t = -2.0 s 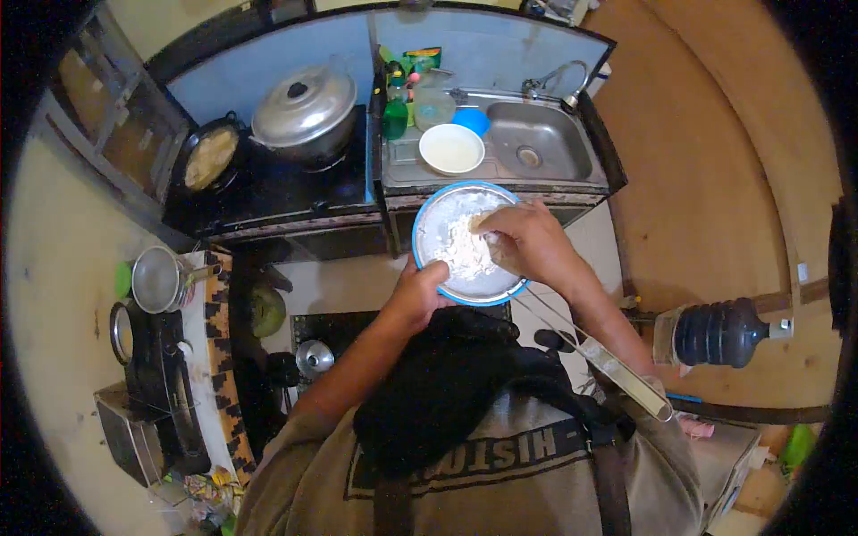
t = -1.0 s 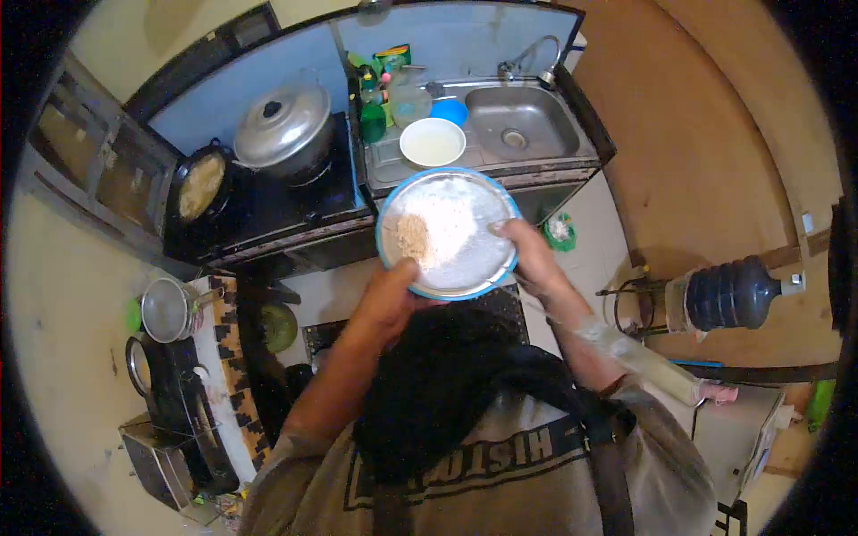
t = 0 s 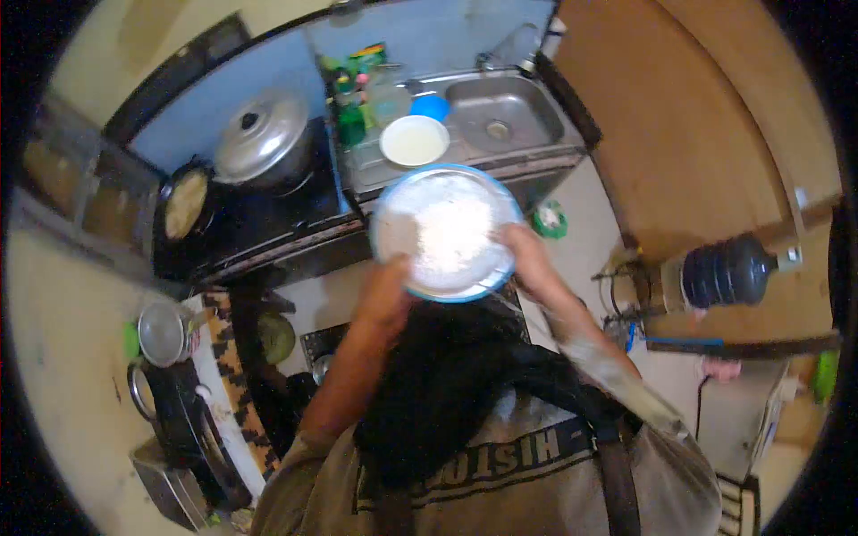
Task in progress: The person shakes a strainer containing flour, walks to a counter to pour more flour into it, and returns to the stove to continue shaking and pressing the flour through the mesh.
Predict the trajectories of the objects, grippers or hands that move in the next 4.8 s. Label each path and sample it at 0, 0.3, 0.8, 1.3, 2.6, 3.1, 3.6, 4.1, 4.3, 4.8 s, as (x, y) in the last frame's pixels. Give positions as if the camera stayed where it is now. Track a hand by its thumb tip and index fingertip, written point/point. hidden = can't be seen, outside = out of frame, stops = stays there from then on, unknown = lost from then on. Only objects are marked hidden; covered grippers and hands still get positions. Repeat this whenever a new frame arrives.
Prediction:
long-handled metal mesh strainer: (446, 234) (433, 227) (450, 220) (446, 221) (446, 226) (459, 238) (456, 232) (450, 232) (465, 230) (557, 215)
blue plastic bowl: (446, 236) (433, 228) (451, 222) (447, 223) (446, 228) (457, 239) (456, 234) (450, 233) (463, 231) (556, 216)
left hand: (404, 260)/(413, 245) (398, 253)/(411, 235) (413, 248)/(420, 231) (409, 251)/(411, 234) (418, 257)/(423, 233) (434, 266)/(440, 242) (431, 261)/(436, 234) (421, 256)/(437, 237) (446, 256)/(457, 240) (529, 235)/(525, 207)
right hand: (494, 231)/(482, 219) (487, 224)/(474, 209) (490, 212)/(470, 212) (493, 205)/(476, 208) (491, 222)/(491, 159) (473, 231)/(447, 215) (514, 213)/(509, 173) (494, 226)/(485, 205) (514, 227)/(507, 194) (610, 219)/(595, 212)

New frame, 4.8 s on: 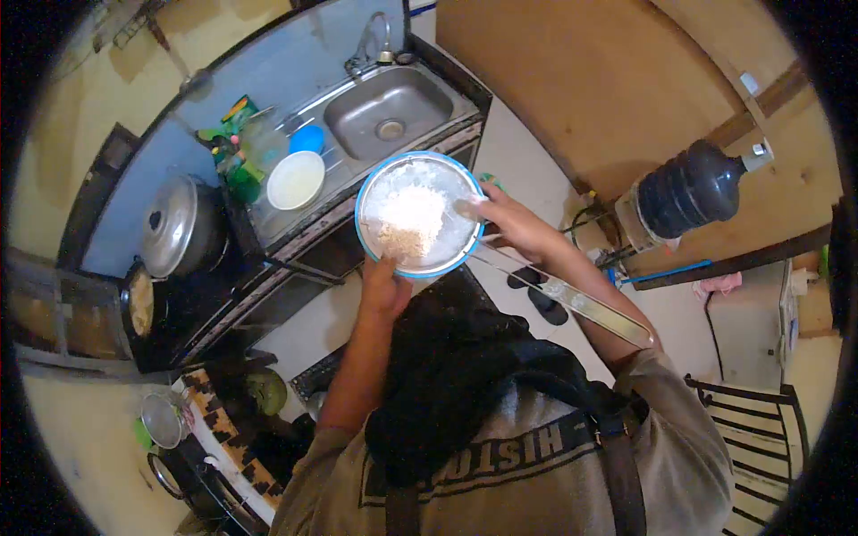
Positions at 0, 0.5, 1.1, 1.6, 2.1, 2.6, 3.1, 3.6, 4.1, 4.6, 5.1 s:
long-handled metal mesh strainer: (421, 214) (433, 195) (511, 159) (476, 171) (491, 171) (557, 172) (619, 301) (668, 354) (720, 348) (756, 345) (778, 326)
blue plastic bowl: (420, 216) (429, 212) (405, 214) (377, 251) (388, 242) (467, 201) (609, 295) (658, 347) (720, 347) (755, 345) (777, 326)
left hand: (396, 247)/(390, 216) (412, 219)/(414, 206) (379, 209)/(394, 207) (355, 244)/(366, 252) (368, 241)/(379, 246) (447, 201)/(450, 199) (597, 287)/(601, 286) (650, 343)/(653, 344) (718, 346)/(715, 345) (753, 347)/(752, 343) (776, 329)/(775, 323)
right hand: (476, 200)/(469, 192) (496, 264)/(484, 253) (520, 199)/(520, 194) (485, 195)/(491, 190) (491, 197)/(497, 191) (552, 250)/(551, 234) (597, 377)/(604, 354) (649, 407)/(654, 391) (713, 456)/(708, 452) (766, 411)/(762, 406) (802, 357)/(798, 356)

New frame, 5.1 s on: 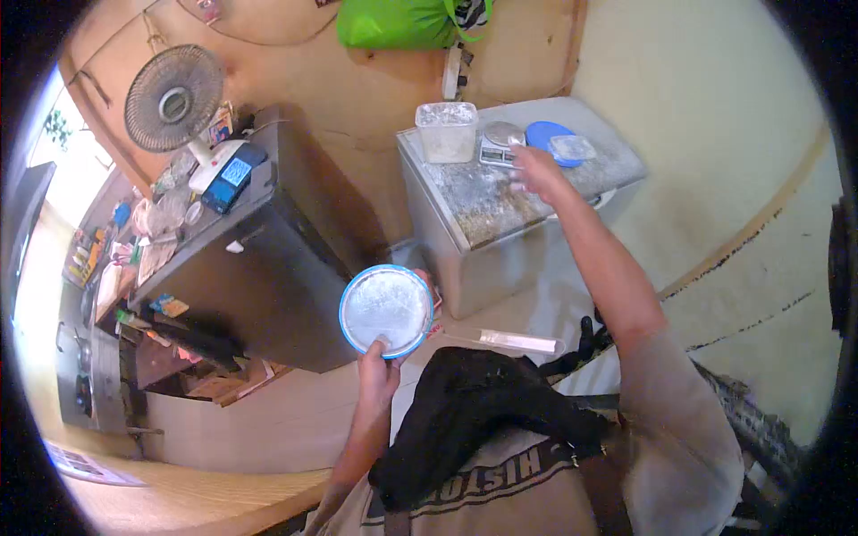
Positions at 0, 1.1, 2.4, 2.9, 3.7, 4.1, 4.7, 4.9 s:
long-handled metal mesh strainer: (386, 311) (430, 163) (440, 147) (441, 146) (438, 143) (434, 147) (430, 145) (424, 159)
blue plastic bowl: (386, 314) (431, 167) (442, 156) (442, 153) (440, 150) (434, 150) (430, 148) (423, 162)
translucent plastic flour container: (446, 131) (434, 86) (440, 71) (441, 69) (438, 61) (437, 62) (437, 45) (445, 61)
left hand: (384, 341)/(378, 321) (422, 171)/(424, 172) (424, 142)/(428, 142) (426, 140)/(431, 138) (423, 142)/(430, 141) (423, 156)/(429, 156) (421, 154)/(425, 155) (416, 170)/(417, 170)
right hand: (512, 142)/(509, 151) (472, 88)/(454, 66) (479, 84)/(463, 87) (479, 86)/(465, 89) (475, 77)/(457, 74) (469, 48)/(448, 23) (474, 50)/(439, 34) (481, 55)/(457, 31)

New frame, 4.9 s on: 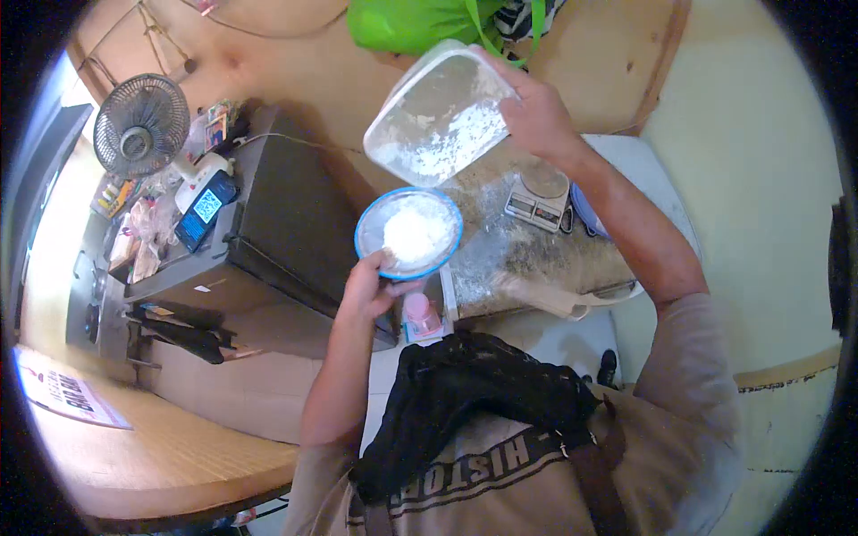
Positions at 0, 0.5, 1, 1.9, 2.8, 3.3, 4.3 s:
long-handled metal mesh strainer: (410, 232) (328, 338) (323, 353) (323, 356) (318, 362) (321, 360) (391, 267)
blue plastic bowl: (409, 236) (326, 341) (322, 356) (323, 358) (317, 365) (321, 362) (391, 279)
translucent plastic flour container: (441, 115) (461, 194) (458, 198) (426, 210) (417, 229) (411, 235) (344, 194)
left hand: (392, 252)/(402, 242) (319, 363)/(327, 348) (315, 377)/(322, 361) (318, 380)/(324, 363) (312, 387)/(316, 367) (314, 386)/(319, 369) (366, 272)/(378, 256)
right hand: (511, 103)/(476, 59) (504, 176)/(486, 149) (496, 175)/(476, 154) (470, 214)/(462, 208) (455, 230)/(450, 228) (453, 231)/(452, 221) (422, 207)/(367, 204)

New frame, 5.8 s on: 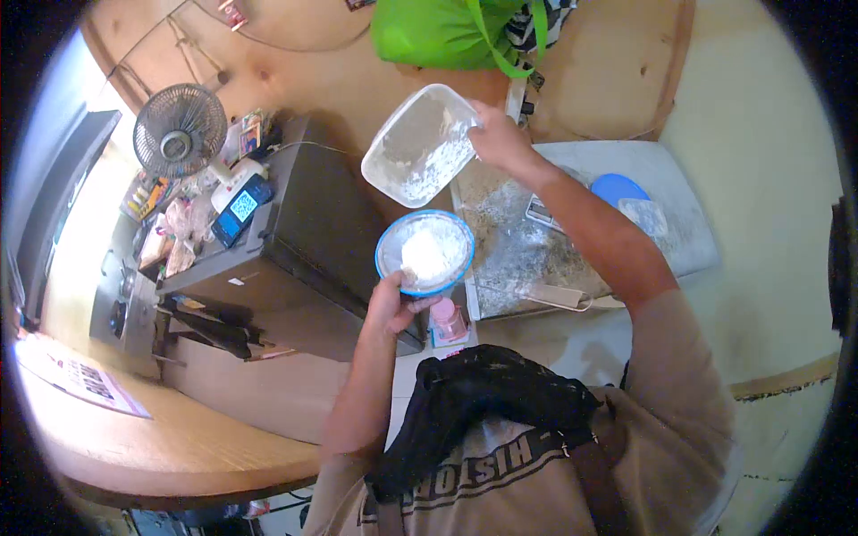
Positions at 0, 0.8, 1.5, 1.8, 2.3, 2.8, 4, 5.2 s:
long-handled metal mesh strainer: (425, 252) (356, 352) (352, 351) (348, 347) (355, 320) (331, 416) (263, 514) (258, 524)
blue plastic bowl: (425, 256) (356, 354) (353, 351) (349, 348) (355, 320) (332, 416) (263, 514) (259, 524)
translucent plastic flour container: (421, 145) (447, 202) (460, 198) (460, 198) hidden hidden hidden hidden
left hand: (407, 270)/(418, 261) (353, 377)/(358, 361) (361, 375)/(357, 359) (363, 368)/(353, 357) (374, 328)/(358, 337) (350, 393)/(342, 399) (277, 535)/(276, 530) outside/(266, 533)
right hand: (473, 127)/(460, 102) (465, 160)/(447, 152) (511, 158)/(504, 148) (395, 245)/(376, 236) (355, 298)/(338, 313) (321, 364)/(308, 379) (252, 497)/(253, 499) (249, 503)/(242, 501)

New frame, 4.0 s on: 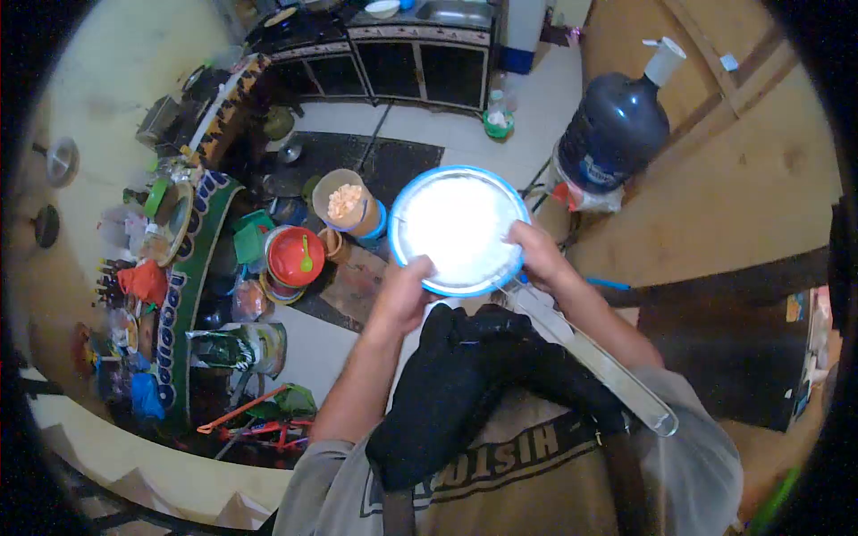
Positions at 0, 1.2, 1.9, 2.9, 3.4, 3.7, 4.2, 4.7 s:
long-handled metal mesh strainer: (460, 232) (439, 221) (426, 230) (428, 231) (432, 230) (457, 226) (459, 218) (455, 227)
blue plastic bowl: (460, 233) (439, 222) (426, 231) (428, 232) (432, 231) (457, 227) (459, 220) (455, 228)
left hand: (421, 260)/(423, 241) (412, 255)/(417, 226) (406, 263)/(418, 240) (404, 262)/(416, 238) (402, 259)/(415, 237) (393, 256)/(408, 236) (419, 248)/(424, 231) (422, 260)/(426, 233)
right hand: (498, 225)/(483, 211) (488, 218)/(477, 188) (477, 228)/(468, 200) (481, 230)/(472, 202) (477, 223)/(463, 209) (493, 223)/(478, 198) (497, 212)/(481, 195) (501, 223)/(486, 202)

